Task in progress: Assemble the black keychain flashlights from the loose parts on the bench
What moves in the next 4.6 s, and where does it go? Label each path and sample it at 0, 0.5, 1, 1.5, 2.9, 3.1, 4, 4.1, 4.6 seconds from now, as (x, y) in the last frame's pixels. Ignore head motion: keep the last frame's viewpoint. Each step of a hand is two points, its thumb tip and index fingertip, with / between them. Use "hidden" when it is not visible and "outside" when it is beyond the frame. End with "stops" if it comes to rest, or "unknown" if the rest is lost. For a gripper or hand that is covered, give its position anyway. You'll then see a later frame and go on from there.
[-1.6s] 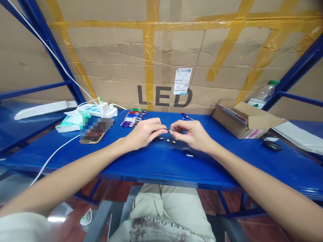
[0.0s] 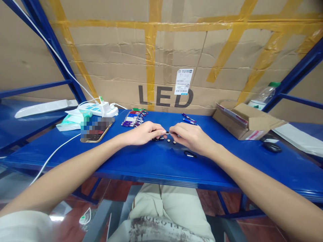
black carabiner clip: (190, 155) (190, 155) (190, 155) (190, 155) (190, 155) (190, 155) (188, 151) (187, 149) (181, 139)
left hand: (169, 132)/(164, 140) (167, 134)/(168, 134) (167, 134)/(165, 133) (167, 134)/(165, 131) (166, 132)/(163, 130) (167, 132)/(165, 129) stops
right hand: (172, 134)/(169, 136) (172, 134)/(173, 135) (170, 134)/(173, 134) (171, 133)/(173, 133) (170, 131)/(173, 132) (169, 131)/(173, 131) (190, 154)/(189, 155) (188, 152)/(188, 152) (177, 133)/(178, 132)

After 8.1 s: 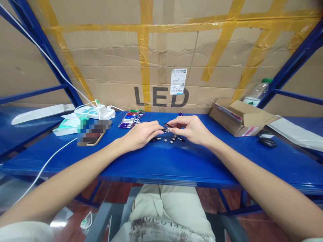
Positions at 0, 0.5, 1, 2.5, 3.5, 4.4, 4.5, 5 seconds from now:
black flashlight barrel: (161, 130) (161, 130) (161, 128) (157, 125) (159, 132) (159, 142) (158, 144) (163, 151)
black carabiner clip: (168, 126) (169, 126) (168, 125) (169, 122) (172, 130) (171, 146) (172, 148) (177, 153)
left hand: (162, 132)/(165, 131) (162, 132)/(164, 132) (162, 130)/(164, 131) (160, 127)/(162, 123) (164, 135)/(163, 132) (162, 144)/(162, 144) (163, 146)/(162, 146) (163, 153)/(162, 153)
right hand: (169, 130)/(166, 127) (169, 130)/(166, 126) (168, 129)/(166, 125) (172, 122)/(167, 123) (170, 128)/(171, 131) (173, 145)/(177, 146) (174, 148)/(178, 149) (177, 156)/(182, 153)

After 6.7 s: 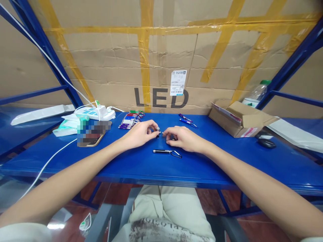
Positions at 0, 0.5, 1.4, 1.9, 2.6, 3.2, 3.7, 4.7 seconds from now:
black flashlight barrel: (156, 133) (157, 132) (160, 135) stops
left hand: (159, 133)/(157, 131) (161, 135)/(161, 133) (162, 139)/(163, 136) (163, 139)/(163, 136) (164, 140)/(164, 136) stops
right hand: (168, 142)/(164, 139) (173, 128)/(170, 122) (168, 131)/(166, 125) (167, 133)/(164, 127) (168, 133)/(164, 127) (167, 133)/(164, 128) (167, 131)/(165, 126) (174, 143)/(171, 141)

